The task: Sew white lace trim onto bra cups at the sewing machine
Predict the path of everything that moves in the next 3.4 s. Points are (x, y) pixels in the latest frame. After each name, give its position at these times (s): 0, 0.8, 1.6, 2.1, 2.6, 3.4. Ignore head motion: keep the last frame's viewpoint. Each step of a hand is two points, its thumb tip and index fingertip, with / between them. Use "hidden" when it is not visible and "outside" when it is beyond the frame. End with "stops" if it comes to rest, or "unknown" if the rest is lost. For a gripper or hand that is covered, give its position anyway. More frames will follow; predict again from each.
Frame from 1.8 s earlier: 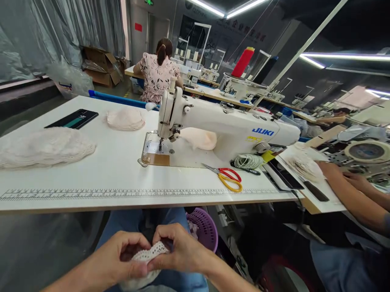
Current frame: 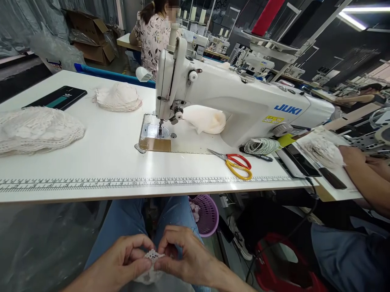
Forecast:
white lace cup piece: (150, 267) (157, 261) (175, 255) (166, 241) (163, 253) (165, 256)
red and yellow scissors: (233, 163) (233, 163) (233, 163) (233, 162) (199, 249) (190, 253)
left hand: (159, 257)/(152, 261) (167, 255)/(164, 266) (172, 251)/(168, 264) (170, 230)/(170, 236) (170, 243)/(169, 253) (174, 241)/(171, 255)
right hand: (150, 271)/(157, 261) (159, 267)/(169, 257) (189, 246)/(193, 247) (234, 164)/(233, 162) (203, 278)/(198, 234) (192, 274)/(193, 251)

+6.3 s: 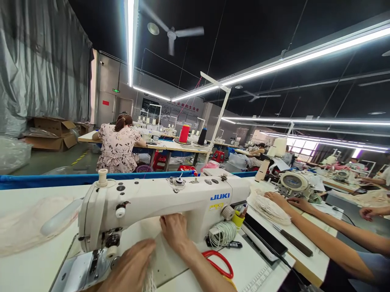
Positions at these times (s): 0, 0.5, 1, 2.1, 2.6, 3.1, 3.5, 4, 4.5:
white lace cup piece: (149, 281) (132, 288) hidden outside stops
sheer white mesh lining: hidden (178, 263) outside hidden outside hidden hidden hidden outside
left hand: (153, 257)/(156, 247) (159, 249)/(159, 225) outside unknown
right hand: (162, 218)/(161, 220) (202, 240)/(198, 242) (226, 277)/(212, 274) (166, 227)/(167, 223) (146, 265)/(144, 252) outside unknown

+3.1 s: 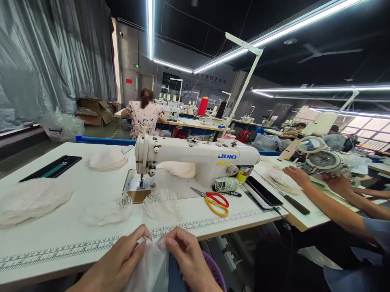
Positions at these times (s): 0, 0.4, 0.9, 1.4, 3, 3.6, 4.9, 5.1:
sheer white mesh lining: (151, 267) outside outside (176, 242) outside outside (103, 220) (98, 210)
left hand: (151, 238)/(146, 251) (141, 270)/(141, 279) (137, 275)/outside (155, 197)/(156, 206) unknown
right hand: (167, 233)/(166, 246) outside/(185, 253) (144, 274)/(146, 291) (172, 217)/(172, 225) (173, 261)/(173, 254) (156, 272)/(153, 276) unknown

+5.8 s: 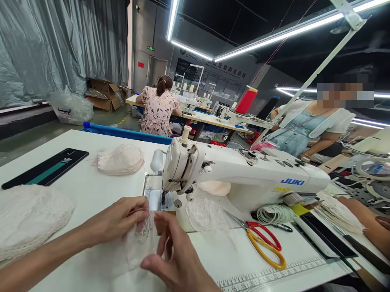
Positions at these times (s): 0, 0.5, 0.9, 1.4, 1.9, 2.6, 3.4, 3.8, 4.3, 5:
sheer white mesh lining: (134, 250) (119, 248) (119, 247) (157, 253) (162, 243) (163, 241) (170, 240) (171, 241) (170, 238) (163, 221)
white lace cup piece: (138, 242) (126, 240) (124, 242) (159, 245) (161, 237) (162, 237) (168, 236) (169, 237) (168, 236) (161, 220)
left hand: (150, 210)/(143, 221) (143, 210)/(137, 217) (132, 211)/(134, 216) (150, 222)/(147, 233) (157, 210)/(151, 223) (157, 207)/(151, 222) (154, 222)/(154, 223) (156, 224)/(156, 220) (161, 221)/(167, 227) (160, 201)/(161, 207)
right hand: (143, 261)/(156, 216) (143, 244)/(149, 231) (148, 221)/(148, 223) (174, 233)/(169, 231) (175, 222)/(163, 220) (179, 222)/(167, 228) (182, 220)/(173, 220) (185, 223)/(173, 221) (174, 228)/(175, 227) (167, 216)/(170, 206)

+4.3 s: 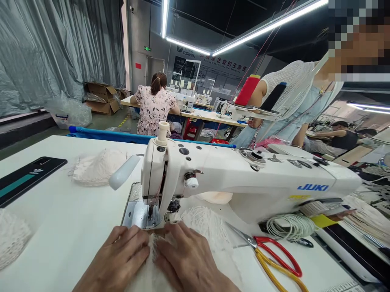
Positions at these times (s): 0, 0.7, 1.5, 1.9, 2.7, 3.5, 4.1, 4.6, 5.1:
sheer white mesh lining: (151, 269) (146, 242) (147, 238) (146, 239) (144, 238) (147, 232) (143, 211) (141, 209) (140, 210)
white lace cup piece: (152, 263) (146, 239) (147, 233) (146, 234) (144, 234) (147, 227) (143, 208) (141, 207) (140, 208)
left hand: (140, 246)/(150, 251) (144, 216)/(145, 223) (129, 244)/(145, 252) (133, 256)/(143, 263) (130, 270)/(143, 272) (138, 252)/(149, 253) (146, 223)/(155, 222) (140, 233)/(152, 234) (138, 237)/(149, 234)
right hand: (157, 254)/(160, 251) (152, 235)/(157, 222) (159, 249)/(153, 255) (153, 266)/(148, 274) (148, 273)/(145, 284) (139, 286)/(151, 252) (143, 252)/(152, 211) (152, 245)/(165, 230) (143, 261)/(154, 233)

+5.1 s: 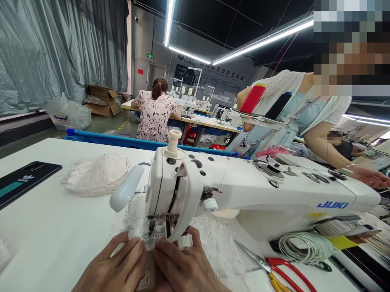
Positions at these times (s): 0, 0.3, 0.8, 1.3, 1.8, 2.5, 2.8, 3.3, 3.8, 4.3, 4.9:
sheer white mesh lining: (140, 227) (141, 221) (137, 221) (116, 286) outside hidden hidden hidden hidden hidden hidden
white lace cup piece: (140, 224) (141, 217) (137, 217) (116, 277) outside hidden hidden hidden hidden hidden hidden
left hand: (137, 261)/(149, 256) (139, 255)/(148, 250) (130, 251)/(138, 243) unknown
right hand: outside/(155, 255) (146, 285)/(158, 249) outside/(153, 260) outside outside unknown

